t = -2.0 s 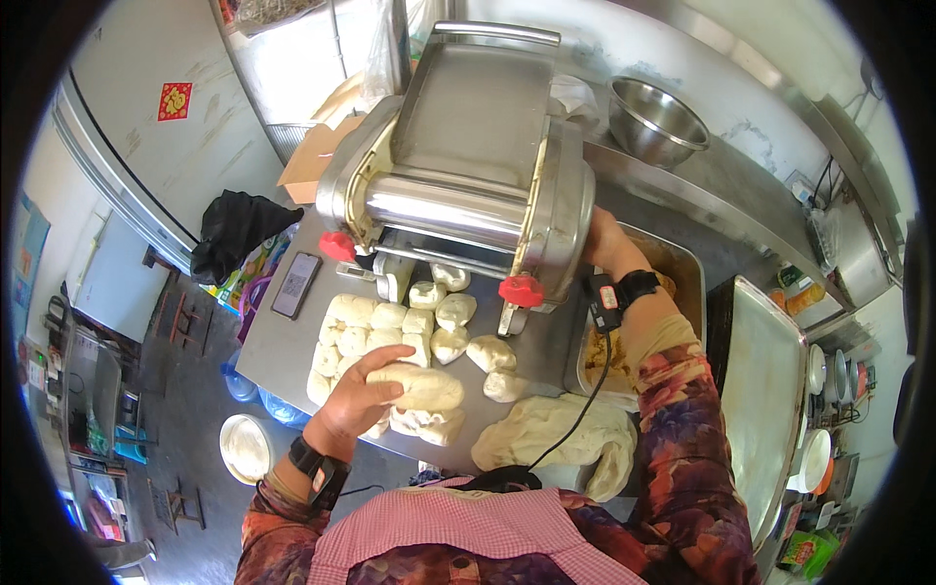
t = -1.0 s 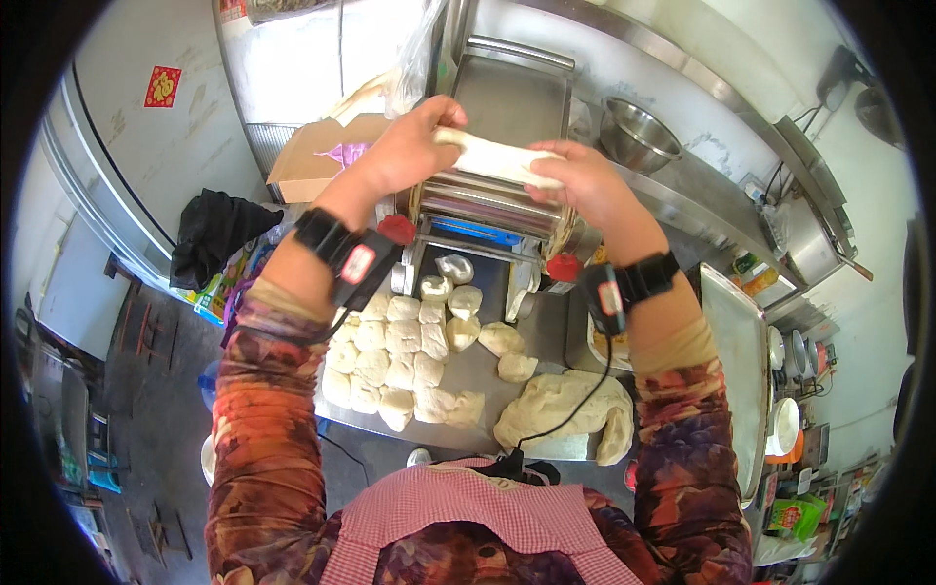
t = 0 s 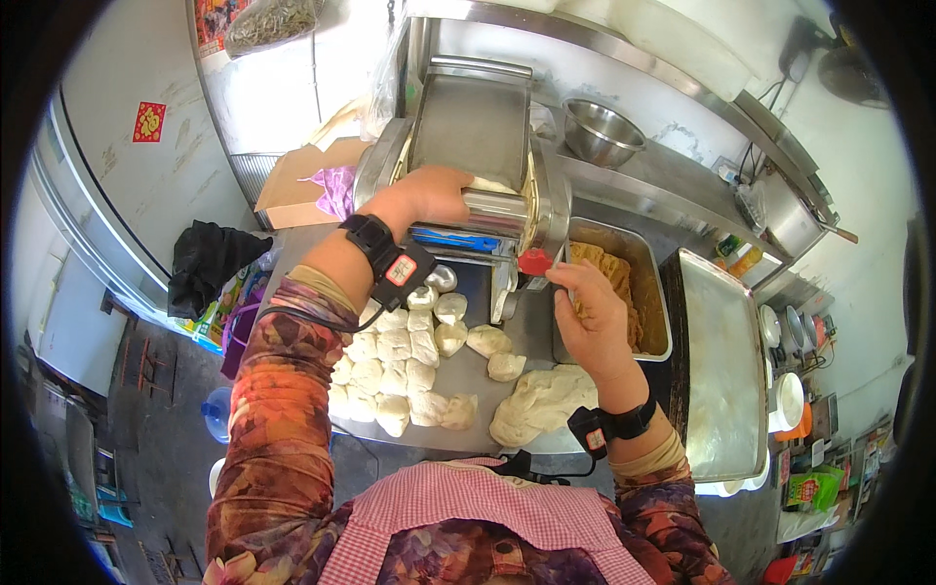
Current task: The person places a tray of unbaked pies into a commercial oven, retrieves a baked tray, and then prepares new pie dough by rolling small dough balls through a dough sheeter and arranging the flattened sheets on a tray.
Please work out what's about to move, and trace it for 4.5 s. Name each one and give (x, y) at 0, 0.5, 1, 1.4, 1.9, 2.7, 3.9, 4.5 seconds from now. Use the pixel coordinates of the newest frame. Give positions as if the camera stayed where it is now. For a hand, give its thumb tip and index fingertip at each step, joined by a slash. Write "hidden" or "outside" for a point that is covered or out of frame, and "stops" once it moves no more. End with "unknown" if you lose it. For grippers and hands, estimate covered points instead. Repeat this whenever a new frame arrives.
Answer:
pale dough piece: (487, 186) (455, 235) (446, 268) (442, 297) (471, 335) (763, 410) (733, 439) (720, 441)
left hand: (459, 209)/(468, 188) (458, 268)/(472, 266) (430, 284)/(437, 265) (414, 331)/(429, 310) (440, 379)/(455, 354) (742, 394)/(738, 385) (695, 479)/(704, 471) (657, 466)/(666, 460)
right hand: (561, 294)/(552, 274) (516, 334)/(507, 315) (477, 285)/(468, 277) (475, 312)/(471, 287) (515, 351)/(498, 318) (780, 419)/(774, 404) (716, 451)/(726, 430) (696, 420)/(697, 401)

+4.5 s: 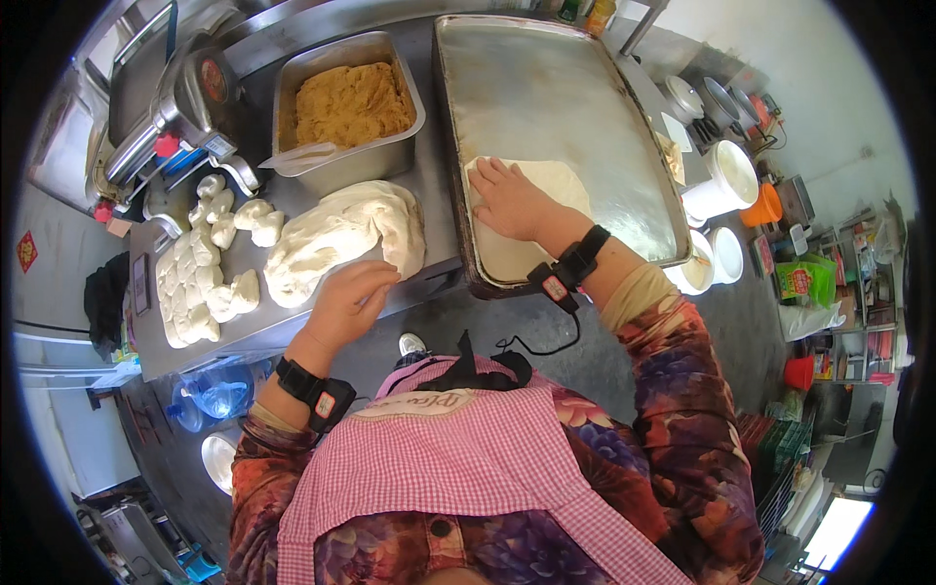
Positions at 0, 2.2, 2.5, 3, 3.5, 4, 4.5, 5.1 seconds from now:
pale dough piece: (244, 290) (180, 285) (175, 273) (126, 223) (119, 127) (111, 145) (99, 148) (145, 186)
left hand: (385, 289)/(395, 277) (137, 302)/(146, 271) (135, 285)/(142, 263) (96, 242)/(97, 220) (91, 150)/(94, 136) (101, 174)/(106, 158) (107, 192)/(108, 167) (140, 205)/(141, 187)
right hand: (479, 201)/(477, 173) (140, 308)/(134, 286) (142, 287)/(138, 271) (99, 234)/(107, 216) (122, 115)/(122, 106) (118, 134)/(112, 132) (128, 182)/(114, 177) (161, 199)/(169, 185)

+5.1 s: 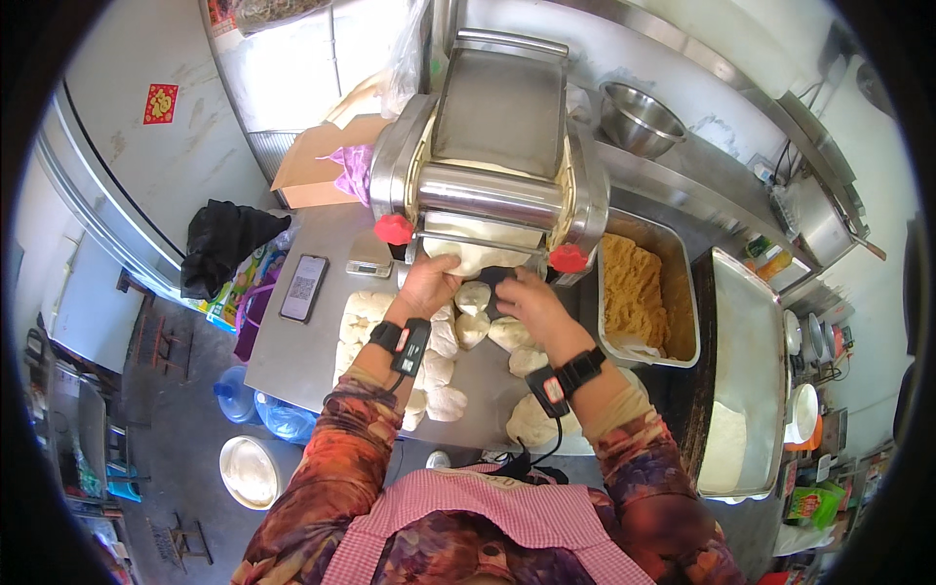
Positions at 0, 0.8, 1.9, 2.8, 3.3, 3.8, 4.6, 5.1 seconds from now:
pale dough piece: (477, 246) (480, 318) (815, 436) (776, 448) (783, 447) (786, 451) (774, 451) (787, 457)
left hand: (456, 259)/(460, 236) (439, 369)/(458, 344) (795, 424)/(793, 418) (760, 419)/(759, 415) (767, 440)/(767, 437) (750, 486)/(754, 480) (726, 454)/(731, 450) (724, 461)/(731, 455)
right hand: (502, 284)/(500, 267) (524, 353)/(519, 322) (818, 444)/(816, 432) (771, 438)/(776, 423) (766, 469)/(782, 435) (770, 453)/(775, 441) (766, 438)/(771, 430) (752, 459)/(757, 437)

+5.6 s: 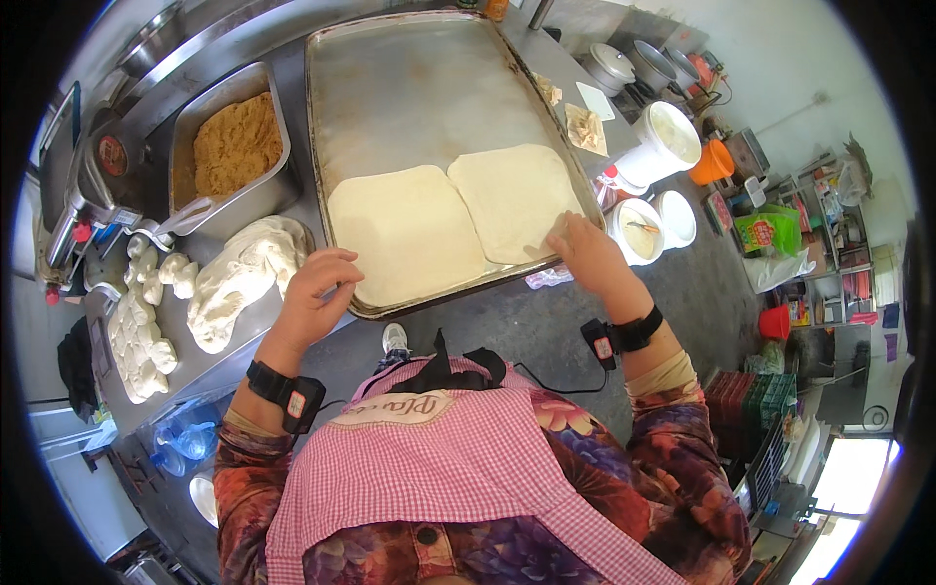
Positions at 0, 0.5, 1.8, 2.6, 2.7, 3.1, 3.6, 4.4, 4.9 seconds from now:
pale dough piece: (162, 355) (162, 355) (158, 384) (154, 373) (158, 370) (163, 377) (151, 408) (135, 413) (129, 411)
left hand: (351, 285)/(358, 278) (320, 334)/(325, 329) (167, 401)/(163, 394) (145, 387)/(138, 358) (148, 382)/(153, 354) (138, 377)/(154, 353) (143, 413)/(144, 394) (127, 417)/(128, 399) (119, 416)/(121, 399)
right hand: (550, 238)/(571, 214) (463, 225)/(474, 181) (162, 341)/(144, 320) (142, 375)/(144, 366) (150, 381)/(148, 370) (155, 370)/(147, 368) (144, 369)/(144, 364) (145, 364)/(141, 358) (148, 362)/(149, 359)

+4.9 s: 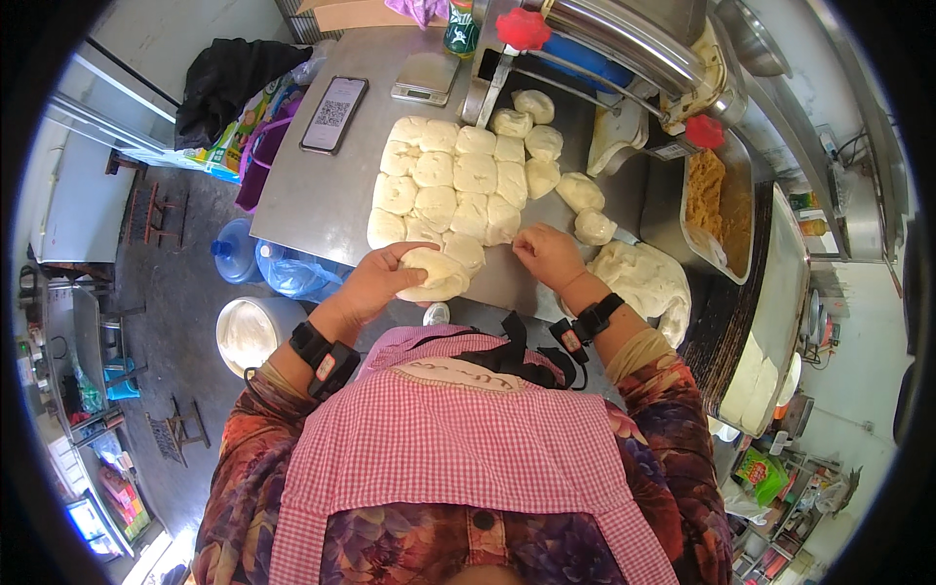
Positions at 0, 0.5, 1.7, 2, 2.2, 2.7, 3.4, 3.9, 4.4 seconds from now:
pale dough piece: (433, 275) (442, 258) (633, 130) (667, 3) outside (647, 12) (634, 3) (584, 76) (597, 119)
left hand: (425, 275)/(438, 251) (431, 255)/(445, 230) (636, 116)/(653, 100) outside outside (612, 4)/outside (611, 88)/(616, 92) (566, 89)/(569, 72) (545, 156)/(553, 135)
right hand: (516, 250)/(519, 248) (508, 257)/(507, 250) (685, 145)/(665, 117) (738, 30)/(717, 11) (691, 8)/outside (726, 72)/(720, 54) (689, 181)/(687, 165) (615, 108)/(608, 100) (621, 164)/(621, 133)

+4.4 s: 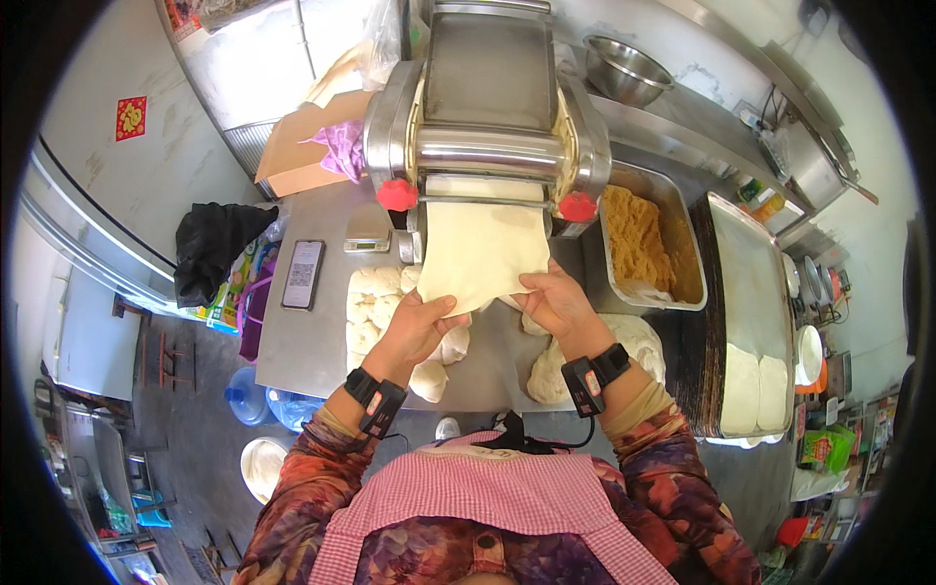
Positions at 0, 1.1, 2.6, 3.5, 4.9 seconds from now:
pale dough piece: (483, 252) (764, 338) (746, 298) (760, 297) (736, 302)
left hand: (450, 297)/(457, 275) (748, 302)/(743, 295) (730, 255)/(728, 253) (738, 336)/(737, 330) (662, 364)/(669, 357)
right hand: (521, 276)/(518, 247) (793, 325)/(782, 309) (750, 289)/(757, 273) (746, 302)/(756, 289) (738, 260)/(733, 266)

